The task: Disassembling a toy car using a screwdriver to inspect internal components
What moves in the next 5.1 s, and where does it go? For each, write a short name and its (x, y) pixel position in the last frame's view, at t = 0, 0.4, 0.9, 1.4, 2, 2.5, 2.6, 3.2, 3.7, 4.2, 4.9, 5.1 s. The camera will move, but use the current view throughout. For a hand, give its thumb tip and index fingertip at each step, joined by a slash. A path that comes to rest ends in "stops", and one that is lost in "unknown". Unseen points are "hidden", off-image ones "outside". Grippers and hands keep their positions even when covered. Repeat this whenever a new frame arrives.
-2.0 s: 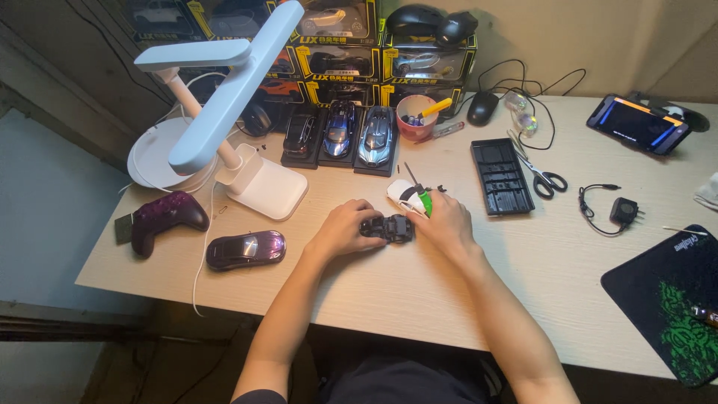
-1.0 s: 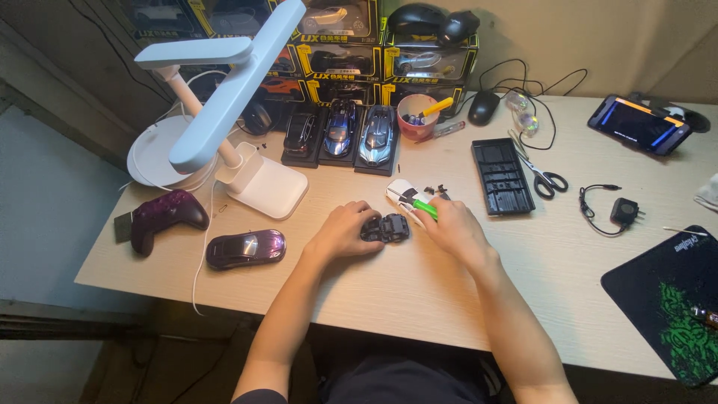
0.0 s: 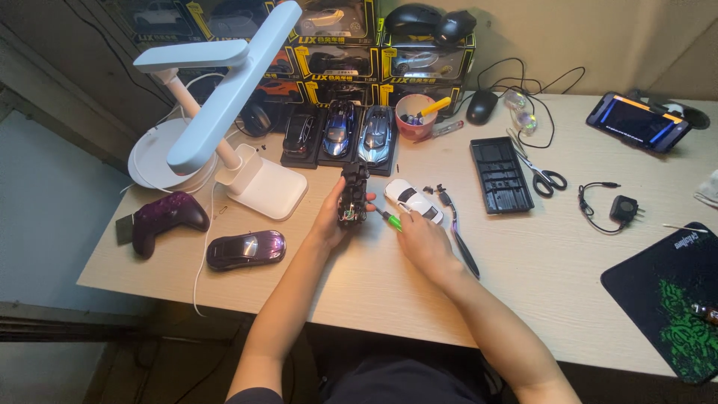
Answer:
toy car chassis with wheels and circuit board: (352, 199) (364, 198) (375, 196) (384, 203) (391, 207) (388, 204) (387, 205) (392, 210) (392, 209) (392, 208) (384, 201) (384, 201)
black plastic car interior insert: (355, 185) (365, 184) (372, 182) (379, 191) (389, 196) (387, 192) (387, 193) (389, 195) (388, 195) (390, 195) (384, 190) (384, 190)
left hand: (343, 175)/(365, 184) (346, 186)/(368, 175) (365, 198)/(370, 170) (379, 211)/(383, 192) (392, 227)/(400, 205) (393, 225)/(399, 205) (392, 225)/(398, 205) (393, 221)/(400, 202) (393, 221)/(401, 200) (395, 223)/(403, 201) (394, 221)/(397, 205) (396, 223)/(394, 211)
right hand: (400, 233)/(407, 226) (399, 230)/(407, 224) (407, 208)/(409, 208) (389, 216)/(403, 196) (391, 220)/(403, 196) (385, 212)/(397, 181) (386, 213)/(398, 183) (387, 215)/(397, 187) (386, 217)/(397, 187) (385, 217)/(399, 187) (389, 214)/(395, 195) (390, 213)/(396, 185)

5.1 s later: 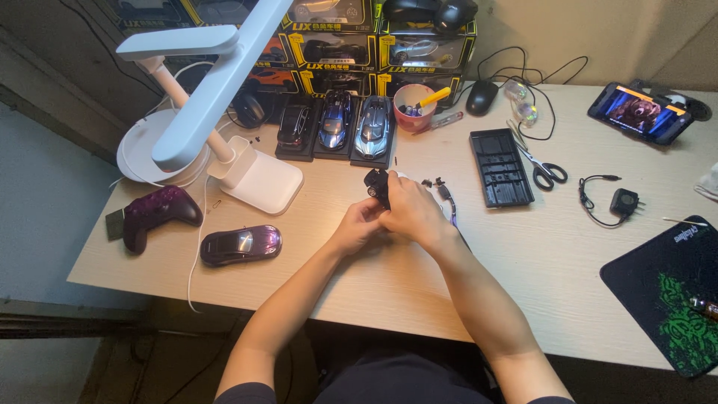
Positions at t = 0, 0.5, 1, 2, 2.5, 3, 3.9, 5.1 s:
toy car chassis with wheels and circuit board: (381, 195) (381, 195) (386, 200) (390, 204) (390, 203) (385, 198) (342, 189) (350, 194)
black plastic car interior insert: (381, 184) (381, 183) (386, 189) (388, 192) (389, 190) (413, 174) (384, 252) (388, 247)
left hand: (393, 218)/(392, 206) (398, 219)/(395, 209) (398, 219)/(397, 203) (399, 227)/(395, 213) (401, 221)/(397, 209) (391, 210)/(389, 197) (321, 170)/(344, 174) (336, 179)/(346, 176)
right hand: (388, 208)/(394, 179) (391, 209)/(392, 179) (382, 214)/(399, 174) (380, 225)/(404, 180) (381, 220)/(402, 178) (396, 198)/(413, 169) (397, 277)/(396, 246) (415, 230)/(421, 205)

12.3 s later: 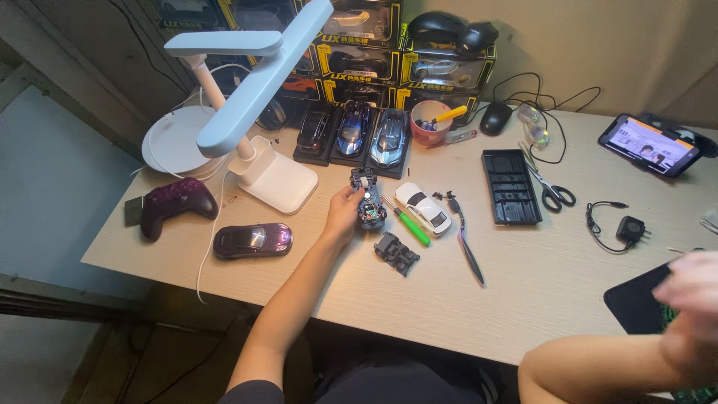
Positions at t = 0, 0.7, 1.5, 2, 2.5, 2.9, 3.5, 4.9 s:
black rectangular plastic tray: (512, 186) (513, 187) (509, 185) (519, 164) (517, 166) (512, 184) (506, 186) (500, 181)
right hand: (676, 343)/(670, 304) (505, 210)/(537, 197) (500, 217)/(543, 188) (519, 209)/(565, 156) (515, 209)/(556, 160) (511, 221)/(541, 190) (496, 222)/(538, 183) (499, 219)/(538, 173)

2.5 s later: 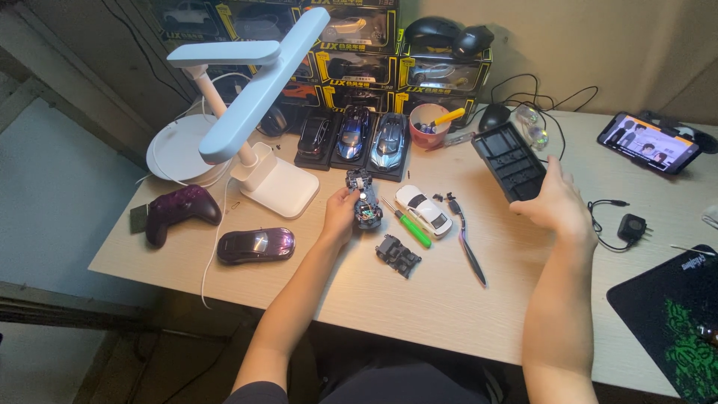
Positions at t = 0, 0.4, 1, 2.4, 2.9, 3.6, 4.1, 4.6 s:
black rectangular plastic tray: (513, 165) (508, 183) (502, 185) (496, 180) (499, 185) (500, 184) stops
right hand: (513, 207)/(552, 159) (509, 220)/(539, 189) (494, 221)/(536, 182) (497, 218)/(535, 172) (495, 223)/(534, 181) (498, 203)/(537, 173) (468, 210)/(474, 196) (413, 247)/(423, 241)

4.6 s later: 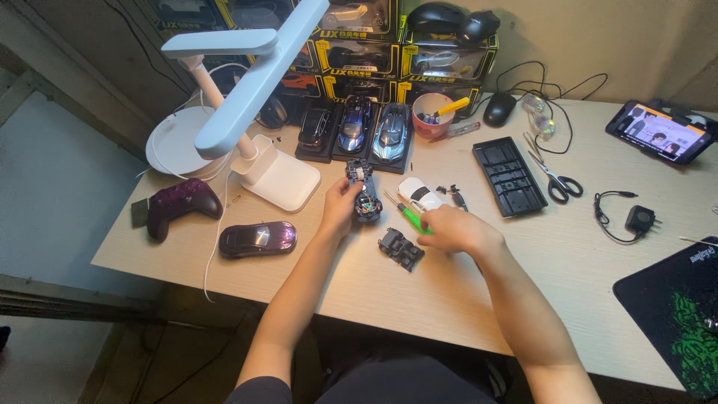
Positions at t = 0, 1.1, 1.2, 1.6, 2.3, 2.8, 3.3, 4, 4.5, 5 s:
toy car chassis with wheels and circuit board: (363, 191) (359, 198) (359, 199) (360, 200) (358, 201) (364, 210) (367, 210) (365, 211) (367, 197) (367, 197)
left hand: (365, 182)/(363, 178) (360, 191)/(351, 185) (359, 192)/(349, 187) (358, 194)/(347, 185) (364, 196)/(346, 185) (364, 193)/(347, 186) (375, 192)/(366, 185) (360, 179)/(358, 186) (389, 197)/(379, 201) (394, 205)/(394, 202)
right hand: (416, 241)/(426, 234) (403, 269)/(418, 256) (404, 270)/(419, 255) (400, 268)/(417, 254) (399, 271)/(417, 256) (436, 226)/(460, 217) (489, 215)/(504, 210) (478, 218)/(482, 214) (460, 223)/(475, 220) (478, 217)/(490, 227)

